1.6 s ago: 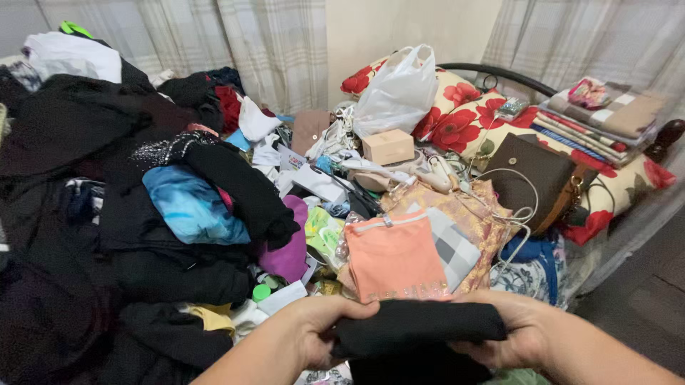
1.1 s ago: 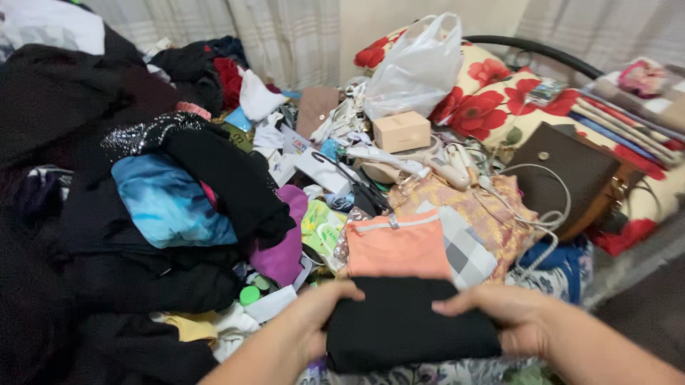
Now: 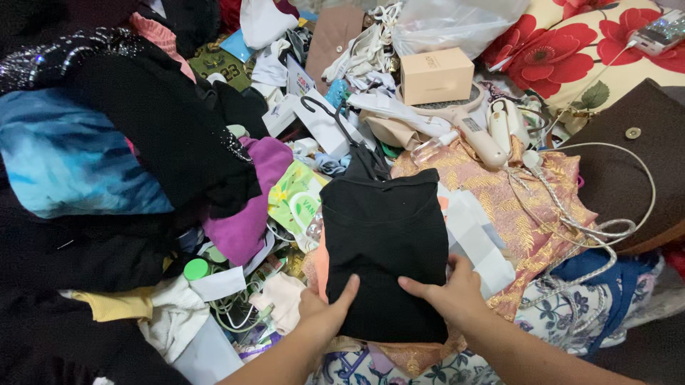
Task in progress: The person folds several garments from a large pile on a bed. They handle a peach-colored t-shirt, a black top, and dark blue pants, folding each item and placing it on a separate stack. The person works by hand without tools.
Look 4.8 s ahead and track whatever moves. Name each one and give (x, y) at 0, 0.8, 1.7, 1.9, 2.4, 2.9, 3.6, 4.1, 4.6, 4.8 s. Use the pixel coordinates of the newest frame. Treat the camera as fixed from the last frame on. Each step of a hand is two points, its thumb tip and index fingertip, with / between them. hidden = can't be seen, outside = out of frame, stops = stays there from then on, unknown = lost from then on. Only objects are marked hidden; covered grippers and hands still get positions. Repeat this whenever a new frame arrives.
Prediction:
folded black top: (385, 259) (419, 163) (422, 186) (417, 192) (419, 198) (425, 172) stops
folded peach t-shirt: (322, 267) (408, 228) (422, 253) (419, 260) (365, 209) stops
black sequined sweater: (166, 128) (166, 128) (166, 128) (166, 128) (166, 128) (166, 128) (166, 128) (166, 128) (166, 128) (178, 137)
left hand: (355, 281)/(312, 292) (378, 179)/(389, 162) (391, 212)/(383, 218) (385, 238)/(364, 233) (337, 235)/(329, 232) (90, 229)/(88, 224) outside outside (38, 160)/(36, 148) (41, 148)/(27, 128)
right hand: (407, 283)/(454, 264) (462, 154)/(439, 151) (471, 242)/(478, 253) (466, 250)/(472, 258) (436, 219)/(460, 201) (155, 225)/(161, 227) outside (56, 203)/(79, 184) (151, 150)/(166, 137) (182, 144)/(213, 119)

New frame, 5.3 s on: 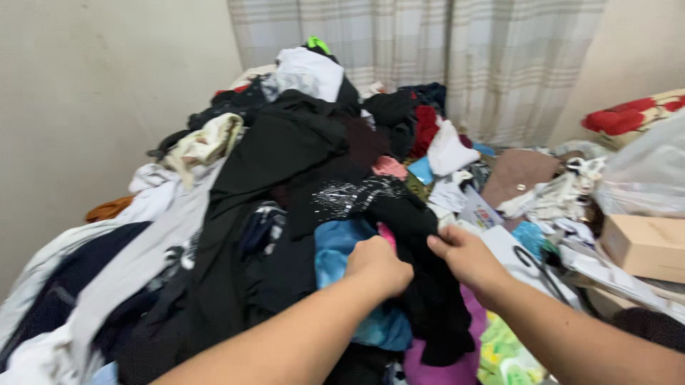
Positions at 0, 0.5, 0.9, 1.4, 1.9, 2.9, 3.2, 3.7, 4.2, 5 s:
folded dark gray top with pink layer: (387, 237) (378, 283) (206, 237) (131, 349) outside outside outside outside outside outside
black sequined sweater: (423, 257) (434, 258) (433, 304) stops
left hand: (398, 270)/(384, 263) (373, 234)/(385, 244) (153, 160)/(196, 157) (65, 221)/(178, 223) (289, 280)/(297, 270) outside (642, 382)/(620, 377) outside outside outside
right hand: (427, 241)/(425, 243) (454, 217)/(458, 214) (395, 221)/(428, 207) (314, 262)/(298, 236) (502, 376)/(444, 343) outside outside outside outside outside

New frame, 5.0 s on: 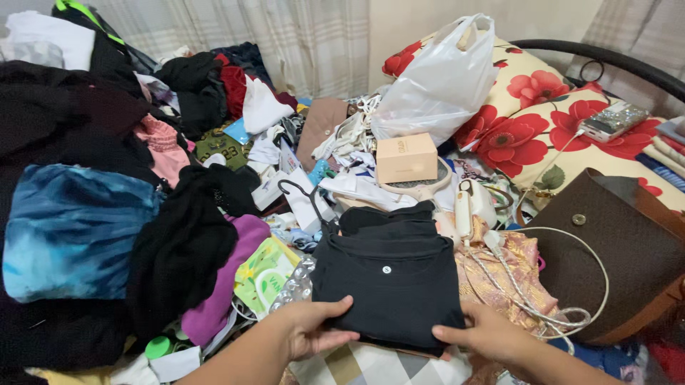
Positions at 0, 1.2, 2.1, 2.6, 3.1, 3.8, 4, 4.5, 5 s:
folded dark gray top with pink layer: (387, 291) (420, 242) (519, 279) hidden hidden hidden hidden hidden hidden
left hand: (347, 299)/(345, 318) (366, 238)/(366, 226) (314, 259)/(306, 241) outside/(4, 310) outside outside outside outside outside
right hand: (440, 329)/(447, 332) (472, 263)/(456, 245) (370, 247)/(365, 263) (121, 291)/(109, 309) outside outside outside outside outside

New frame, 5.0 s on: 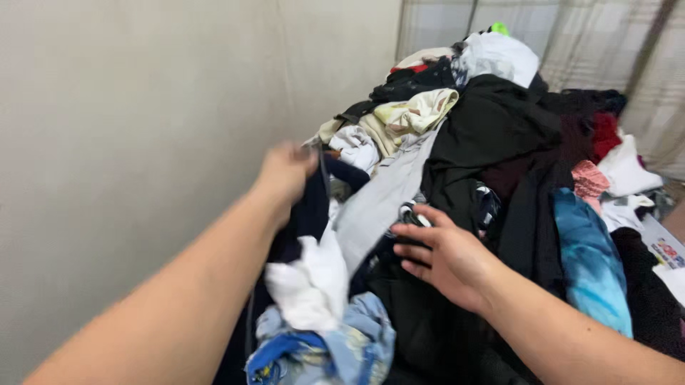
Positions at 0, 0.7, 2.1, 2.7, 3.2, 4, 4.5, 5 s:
navy pants with white stripes: (300, 219) (445, 160) (486, 264) (399, 277) (273, 374) hidden hidden hidden
left hand: (317, 155)/(315, 153) (516, 106)/(483, 54) (503, 119)/(452, 112) (347, 132)/(350, 97) (358, 163)/(393, 178) outside outside outside
right hand: (414, 227)/(413, 207) (579, 81)/(523, 86) (566, 89)/(488, 135) (561, 125)/(522, 133) (269, 272)/(291, 273) unknown

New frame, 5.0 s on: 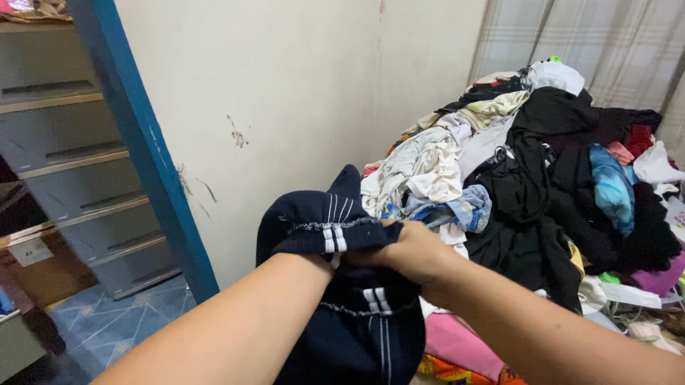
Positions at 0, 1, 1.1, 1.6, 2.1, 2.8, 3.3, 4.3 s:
navy pants with white stripes: (348, 283) (379, 269) (375, 268) (408, 273) (480, 260) (552, 216) (459, 255) (390, 239)
left hand: (330, 201)/(340, 190) (368, 208)/(380, 201) (360, 238)/(373, 233) (406, 247)/(420, 244) (505, 219)/(522, 218) (334, 156)/(316, 149) (477, 186)/(503, 196) (425, 194)/(441, 197)
right hand: (353, 259)/(348, 249) (397, 209)/(385, 211) (391, 214)/(375, 213) (441, 221)/(421, 225) (539, 182)/(524, 191) (616, 103)/(599, 101) (457, 169)/(458, 118) (457, 234)/(436, 215)

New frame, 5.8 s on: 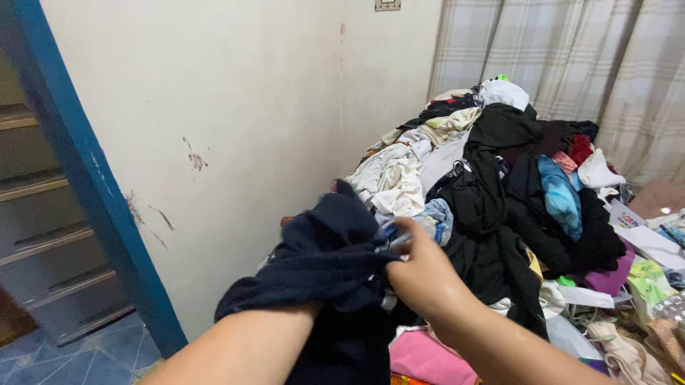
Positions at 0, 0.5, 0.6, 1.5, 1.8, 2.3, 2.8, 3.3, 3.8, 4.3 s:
navy pants with white stripes: (326, 278) (326, 286) (324, 287) (332, 280) (331, 275) (316, 284) (329, 290) (338, 311) (485, 288) (497, 299)
left hand: (353, 212)/(367, 210) (341, 221)/(355, 216) (345, 224)/(359, 220) (356, 213)/(369, 207) (340, 217)/(353, 209) (346, 237)/(359, 229) (356, 235)/(368, 226) (421, 215)/(435, 207) (380, 253)/(399, 247) (364, 212)/(368, 187)
right hand: (394, 270)/(388, 228) (386, 267)/(359, 226) (387, 272)/(366, 252) (408, 279)/(402, 239) (380, 275)/(357, 242) (389, 287)/(367, 231) (362, 282)/(350, 268) (379, 318)/(346, 287) (554, 223)/(541, 228) (452, 209)/(472, 226)

